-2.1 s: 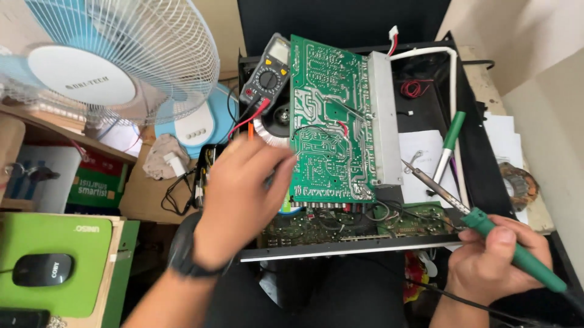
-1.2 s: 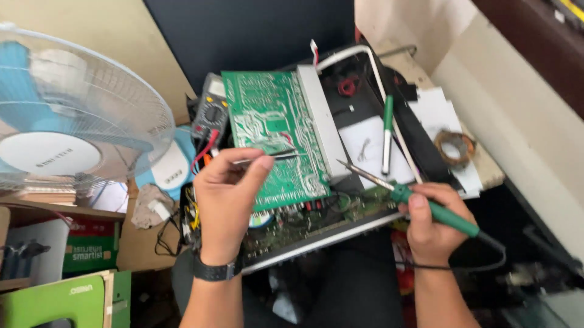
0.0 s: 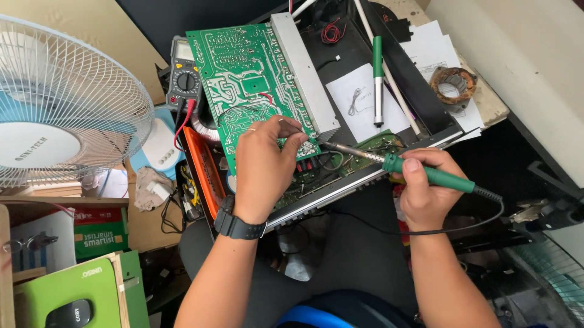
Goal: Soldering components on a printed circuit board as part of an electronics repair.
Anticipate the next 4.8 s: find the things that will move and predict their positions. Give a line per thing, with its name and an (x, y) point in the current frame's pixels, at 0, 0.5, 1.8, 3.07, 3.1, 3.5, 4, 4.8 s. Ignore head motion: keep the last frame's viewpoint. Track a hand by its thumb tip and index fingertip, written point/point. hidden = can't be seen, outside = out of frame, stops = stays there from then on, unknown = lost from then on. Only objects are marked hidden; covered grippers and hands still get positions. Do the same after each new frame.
metal tweezers: (292, 129) (291, 128) (296, 128) (297, 124) (298, 123) (294, 118) (287, 122) (291, 136)

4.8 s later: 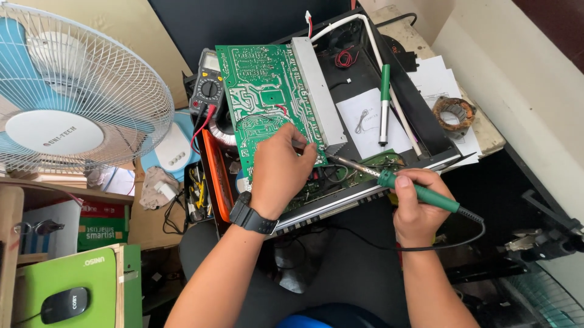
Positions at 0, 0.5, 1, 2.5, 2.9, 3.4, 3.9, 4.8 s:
green-handled soldering iron: (387, 179) (383, 179) (382, 180) (358, 199) stops
right hand: (404, 173)/(403, 176) (398, 173)/(398, 178) (397, 173)/(396, 177) (357, 205)/(363, 203) stops

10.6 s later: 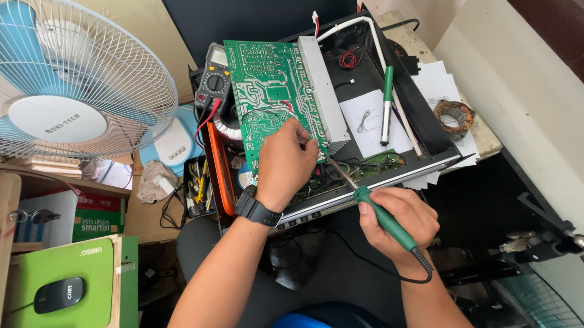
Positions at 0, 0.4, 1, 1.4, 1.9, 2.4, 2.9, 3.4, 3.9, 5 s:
green-handled soldering iron: (362, 194) (362, 193) (362, 193) (376, 194) (388, 170) (392, 158) (388, 161) stops
metal tweezers: (305, 142) (305, 142) (305, 142) (305, 142) (304, 142) (300, 144) (299, 144) (299, 144) (299, 145) (270, 159)
left hand: (311, 144)/(305, 142) (311, 144)/(305, 142) (311, 144)/(305, 142) (312, 145)/(306, 142) (312, 144)/(305, 141) (311, 147)/(304, 144) (309, 146)/(302, 144) (310, 145)/(303, 143) (310, 145)/(303, 144) (284, 157)/(273, 155)
right hand: (363, 199)/(367, 197) (362, 198)/(367, 195) (362, 197)/(368, 195) (377, 197)/(385, 196) (395, 173)/(399, 171) (408, 157)/(405, 160) (401, 160)/(401, 161) stops

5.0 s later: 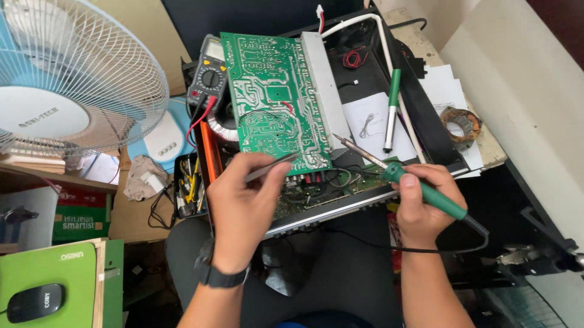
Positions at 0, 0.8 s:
metal tweezers: (271, 167) (242, 205)
left hand: (287, 166)/(275, 163) (251, 203)/(241, 205)
right hand: (411, 171)/(411, 173) (403, 169)/(402, 164)

